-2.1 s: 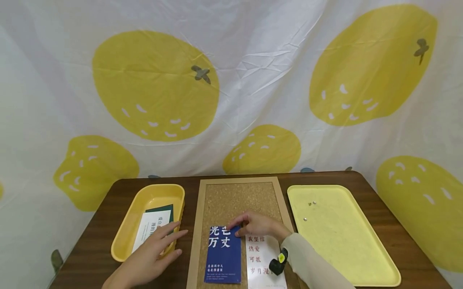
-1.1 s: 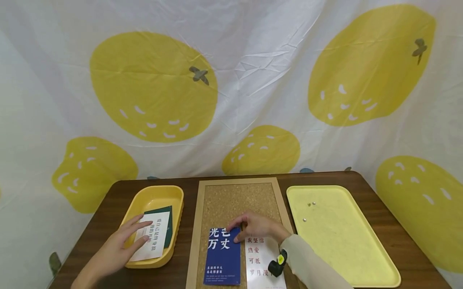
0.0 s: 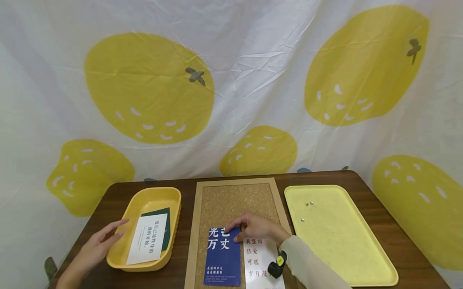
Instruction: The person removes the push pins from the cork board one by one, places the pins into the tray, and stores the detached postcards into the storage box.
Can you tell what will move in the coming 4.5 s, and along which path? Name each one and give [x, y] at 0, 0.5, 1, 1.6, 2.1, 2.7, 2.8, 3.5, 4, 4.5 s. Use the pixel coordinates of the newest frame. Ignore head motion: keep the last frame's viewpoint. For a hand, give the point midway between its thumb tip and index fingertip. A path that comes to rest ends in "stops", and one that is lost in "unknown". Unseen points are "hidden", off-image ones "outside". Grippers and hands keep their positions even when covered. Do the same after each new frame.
blue postcard with white lettering: [223, 256] [223, 256] [223, 256] [223, 255] [224, 247] [223, 239] [222, 236] [212, 221] [199, 215] [191, 212]
right hand: [232, 231] [232, 231] [232, 231] [232, 229] [233, 221] [232, 212] [231, 210] [222, 198] [214, 193] [207, 191]

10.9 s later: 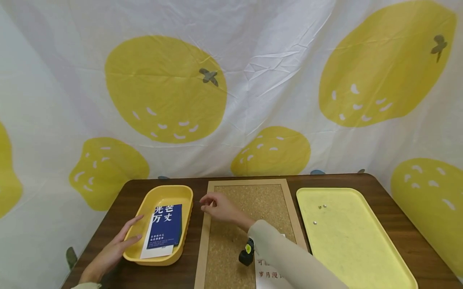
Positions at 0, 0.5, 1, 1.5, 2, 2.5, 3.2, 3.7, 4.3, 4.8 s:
right hand: [205, 203] [216, 205] [228, 208] [243, 212] [257, 217] [261, 229] [265, 233] stops

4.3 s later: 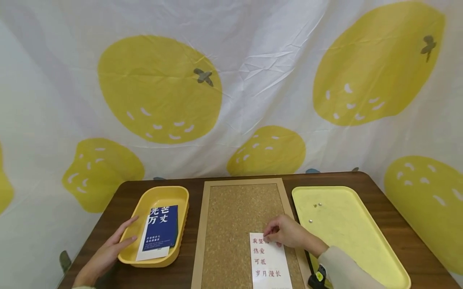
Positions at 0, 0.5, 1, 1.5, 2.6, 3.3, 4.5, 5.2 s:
left hand: [147, 222] [145, 219] [141, 218] [151, 214] [216, 236] [248, 262] [265, 283] unknown

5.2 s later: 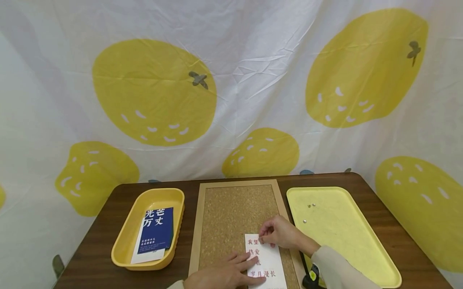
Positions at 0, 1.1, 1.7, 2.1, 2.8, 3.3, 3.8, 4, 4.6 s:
silver push pin: [260, 238] [260, 238] [260, 238] [260, 238] [261, 236] [261, 233] [267, 225] [272, 222] [289, 215]
right hand: [260, 235] [261, 234] [261, 234] [261, 235] [262, 231] [263, 229] [269, 223] [276, 218] [289, 212]

